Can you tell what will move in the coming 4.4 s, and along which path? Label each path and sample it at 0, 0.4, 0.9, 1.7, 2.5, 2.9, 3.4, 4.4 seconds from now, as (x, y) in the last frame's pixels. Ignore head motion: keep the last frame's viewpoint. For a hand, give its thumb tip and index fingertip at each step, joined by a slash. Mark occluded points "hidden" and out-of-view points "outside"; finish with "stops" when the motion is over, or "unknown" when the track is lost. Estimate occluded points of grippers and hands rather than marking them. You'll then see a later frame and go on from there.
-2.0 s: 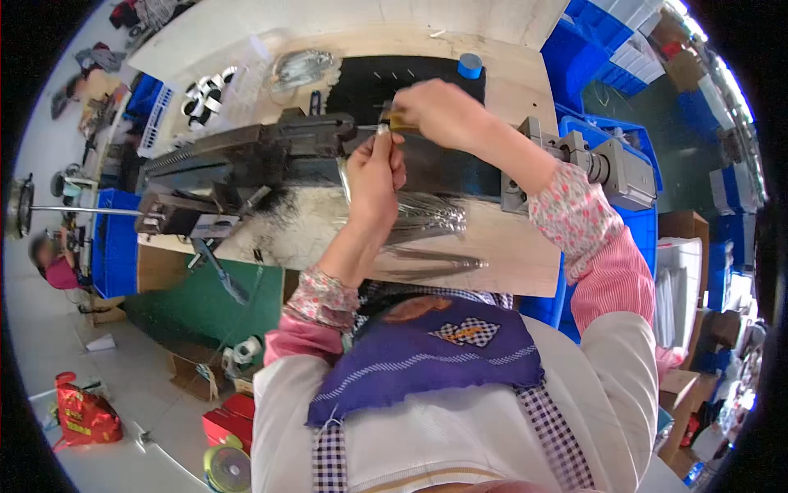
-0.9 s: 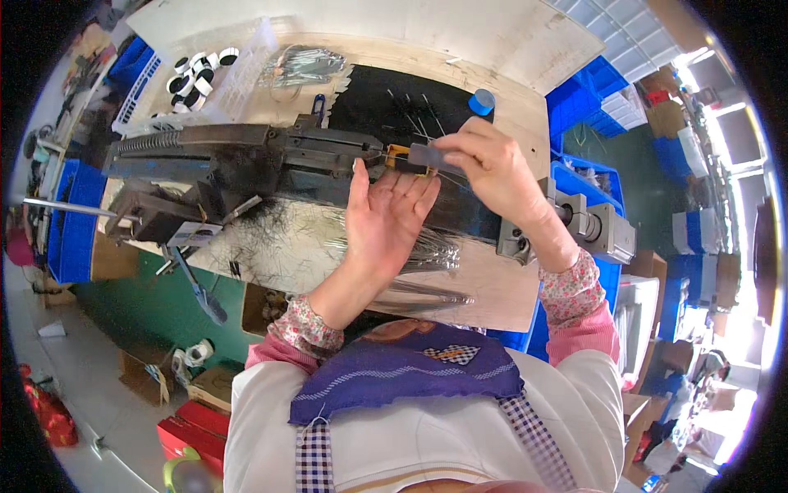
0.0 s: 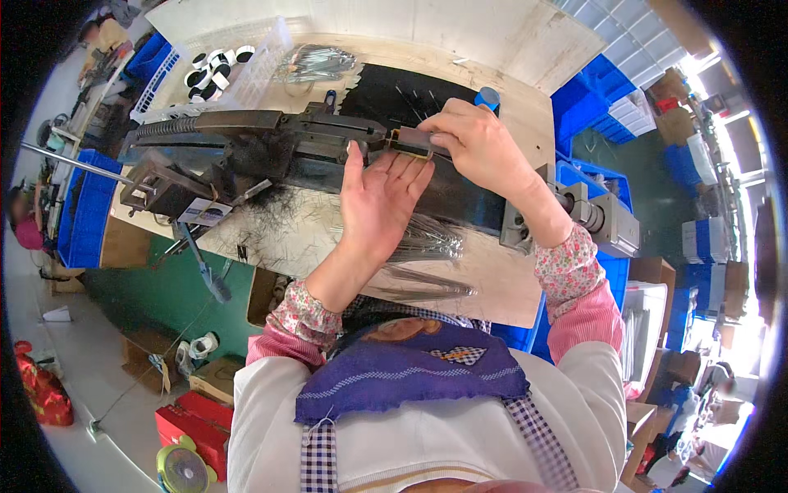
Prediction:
yellow grooved holder: (410, 144) (412, 143) (409, 142) (430, 176) (438, 178) stops
small grey plate: (419, 138) (418, 136) (425, 134) (452, 253) (589, 216) (519, 201) (450, 164) (439, 134)
blue-handled lever: (215, 285) (215, 285) (215, 285) (215, 285) (194, 281) (212, 287) stops
wire brush stem: hidden hidden hidden hidden (530, 229) (456, 202) (368, 123) (397, 128)
left hand: (351, 142)/(412, 139) (356, 136)/(418, 139) (351, 142)/(408, 139) (418, 172)/(425, 174) (205, 275)/(167, 276) (424, 252)/(426, 259) (396, 172)/(399, 188) (378, 133)/(388, 123)
right hand: (439, 137)/(428, 126) (447, 142)/(431, 134) (447, 153)/(449, 135) (456, 252)/(454, 239) (565, 201)/(560, 200) (479, 185)/(467, 179) (468, 168)/(451, 150) (419, 139)/(415, 127)

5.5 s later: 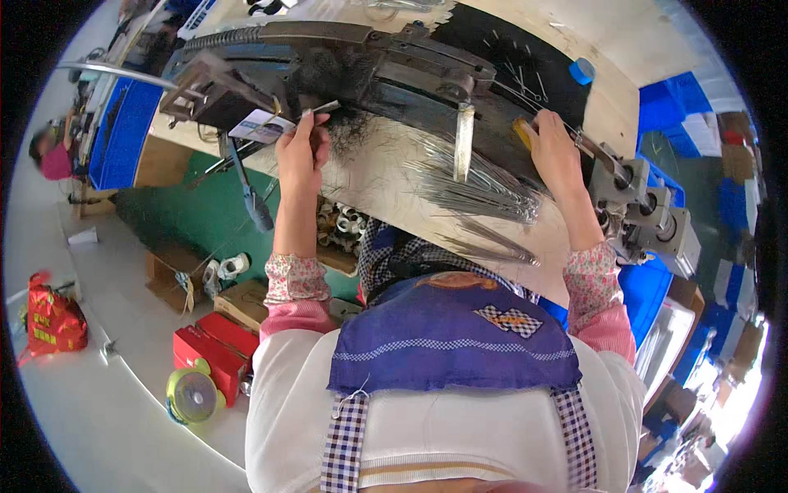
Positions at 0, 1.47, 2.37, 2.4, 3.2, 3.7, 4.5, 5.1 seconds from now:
yellow grooved holder: (523, 132) (521, 101) (503, 92) (505, 92) (495, 82) (516, 128) (525, 128) (525, 128)
small grey plate: hidden (540, 79) (514, 89) (515, 89) hidden hidden hidden (612, 147)
blue-handled lever: (257, 211) (257, 211) (257, 211) (257, 211) (257, 211) (257, 211) (236, 197) (259, 213)
wire brush stem: hidden hidden hidden hidden hidden hidden (515, 182) (422, 139)
left hand: (306, 110)/(325, 122) (494, 80)/(540, 105) (465, 71)/(523, 94) (465, 69)/(524, 93) (448, 70)/(506, 86) (504, 116)/(513, 119) (258, 197)/(210, 192) (429, 158)/(437, 166)
right hand: (527, 124)/(537, 116) (535, 84)/(524, 71) (534, 100)/(531, 94) (533, 100)/(530, 93) (524, 121)/(532, 105) (514, 213)/(509, 201) (541, 200)/(542, 188) (596, 136)/(594, 124)

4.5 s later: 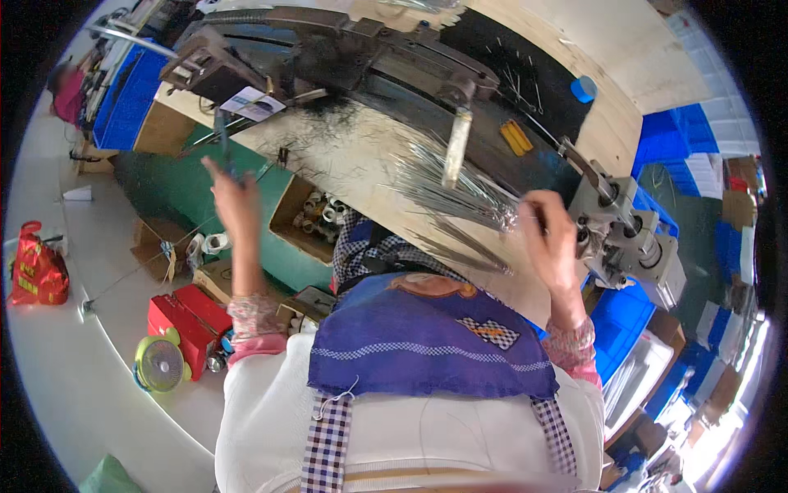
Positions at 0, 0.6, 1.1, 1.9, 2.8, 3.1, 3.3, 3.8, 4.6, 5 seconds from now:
yellow grooved holder: (516, 137) (516, 137) (516, 137) (516, 137) (510, 134) (510, 169) (543, 236) (563, 100) (504, 104) (504, 104)
small grey plate: hidden (603, 165) (528, 160) (528, 103) hidden hidden hidden (553, 82) (560, 81) (515, 101)
silver clamp lever: (457, 147) (457, 147) (386, 83) (452, 137) stops
blue-handled lever: (228, 169) (243, 185) stops
wire brush stem: (502, 192) (413, 135) (313, 65) (493, 83) (524, 116) stops
left hand: (249, 172)/(205, 160) (414, 153)/(421, 162) (316, 82)/(346, 76) (469, 91)/(486, 82) (302, 103)/(324, 113) (309, 104)/(325, 114) (500, 151)/(488, 174) (501, 101)/(506, 120) (455, 68)/(520, 100) (452, 81)/(509, 104)
right hand: (524, 212)/(527, 200) (588, 152)/(588, 139) (547, 163)/(541, 147) (513, 104)/(514, 89) (507, 157)/(511, 142) (511, 157)/(527, 158) (542, 222)/(554, 221) (576, 106)/(575, 86) (564, 105)/(560, 79) (539, 116)/(532, 105)

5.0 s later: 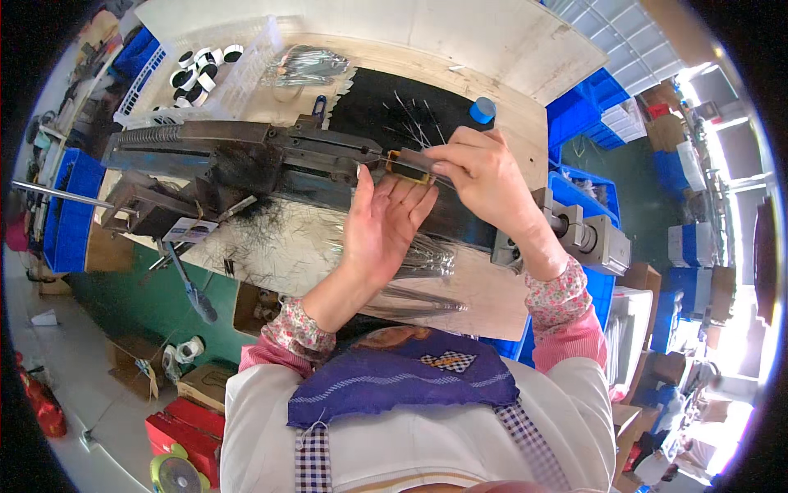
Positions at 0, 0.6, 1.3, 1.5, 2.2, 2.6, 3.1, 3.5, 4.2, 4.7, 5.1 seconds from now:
yellow grooved holder: (409, 168) (409, 161) (409, 164) (409, 163) (404, 159) (422, 196) (423, 205) stops
small grey plate: (419, 160) (422, 158) (415, 160) (409, 156) (423, 230) (428, 265) (423, 254) (576, 247) (452, 187) (448, 200) (427, 183)
silver clamp lever: (371, 222) (371, 222) (371, 222) (371, 222) (371, 222) (371, 222) (371, 222) (371, 222) (371, 222) (295, 197) (291, 200)
blue-handled lever: (202, 304) (202, 304) (202, 304) (202, 304) (202, 304) (202, 304) (170, 308) (203, 304) stops
wire brush stem: hidden hidden hidden hidden hidden hidden hidden (510, 243) (376, 206) (252, 210) hidden
left hand: (356, 163)/(414, 163) (357, 153)/(415, 158) (349, 157)/(411, 160) (350, 158)/(411, 158) (356, 152)/(407, 161) (411, 189)/(419, 184) (172, 301)/(140, 281) (263, 271)/(223, 236) (388, 228)/(395, 244) (245, 241)/(258, 265) (445, 199)/(437, 208)
right hand: (444, 166)/(434, 158) (455, 164)/(439, 157) (438, 162)/(431, 151) (436, 170)/(427, 156) (432, 180)/(431, 165) (440, 265)/(437, 252) (425, 257)/(428, 245) (545, 231)/(542, 223) (464, 189)/(456, 178) (460, 200)/(451, 185) (449, 202)/(456, 185)

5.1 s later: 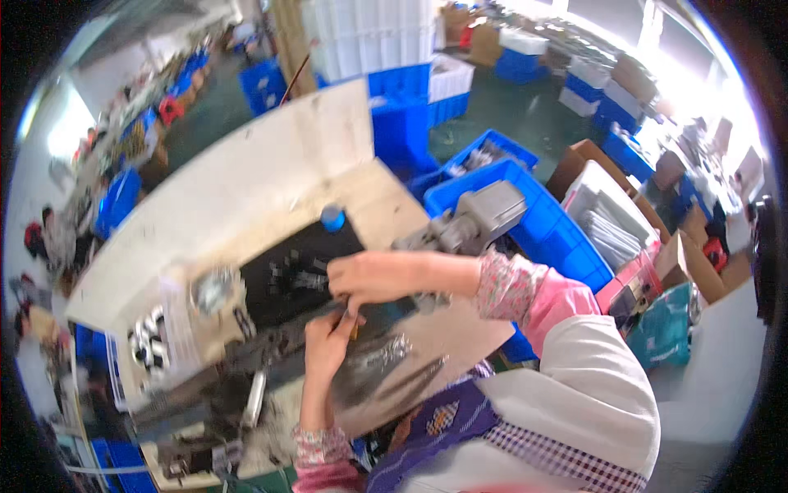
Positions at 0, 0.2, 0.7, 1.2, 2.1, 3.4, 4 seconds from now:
yellow grooved holder: (356, 329) (356, 329) (356, 329) (356, 329) hidden (307, 313) (307, 312)
small grey plate: (327, 316) (317, 316) (289, 314) (296, 321) hidden (304, 313) (305, 305)
silver clamp lever: (254, 399) (254, 399) (254, 399) (314, 365) (309, 377) stops
left hand: (353, 311)/(357, 318) (312, 327)/(309, 327) (268, 383)/(293, 394) (337, 358)/(327, 356) (351, 299)/(365, 311) (276, 335)/(320, 301) (271, 337)/(307, 305)
right hand: (354, 312)/(348, 296) (330, 318)/(331, 306) (292, 324)/(288, 313) (298, 323)/(294, 316) (372, 316)/(370, 305) (326, 314)/(297, 315) (325, 293)/(307, 296)

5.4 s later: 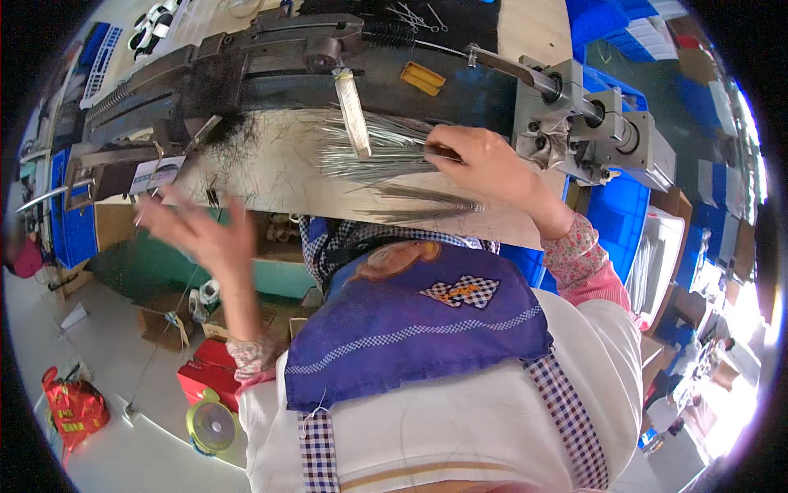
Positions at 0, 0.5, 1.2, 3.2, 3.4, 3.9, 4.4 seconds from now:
yellow grooved holder: (422, 78) (422, 78) (422, 78) hidden (433, 77) (542, 148) (411, 40)
small grey plate: (443, 152) (604, 139) (433, 53) (426, 59) (434, 60) (424, 37) (409, 5)
wire brush stem: (419, 43) (419, 43) (393, 37) hidden hidden hidden hidden
wire brush stem: hidden (531, 127) (360, 72) (375, 32) stops
left hand: (227, 187)/(162, 184) (217, 192)/(162, 190) (387, 104)/(407, 134) (192, 134)/(222, 132) (201, 136)/(218, 134) (419, 46)/(430, 66) (388, 39)/(406, 56)
right hand: (437, 158)/(435, 143) (562, 122)/(568, 110) (454, 58)/(440, 43) (432, 61)/(443, 55) (444, 65)/(451, 58) (548, 119)/(549, 105) (420, 30)/(404, 23)

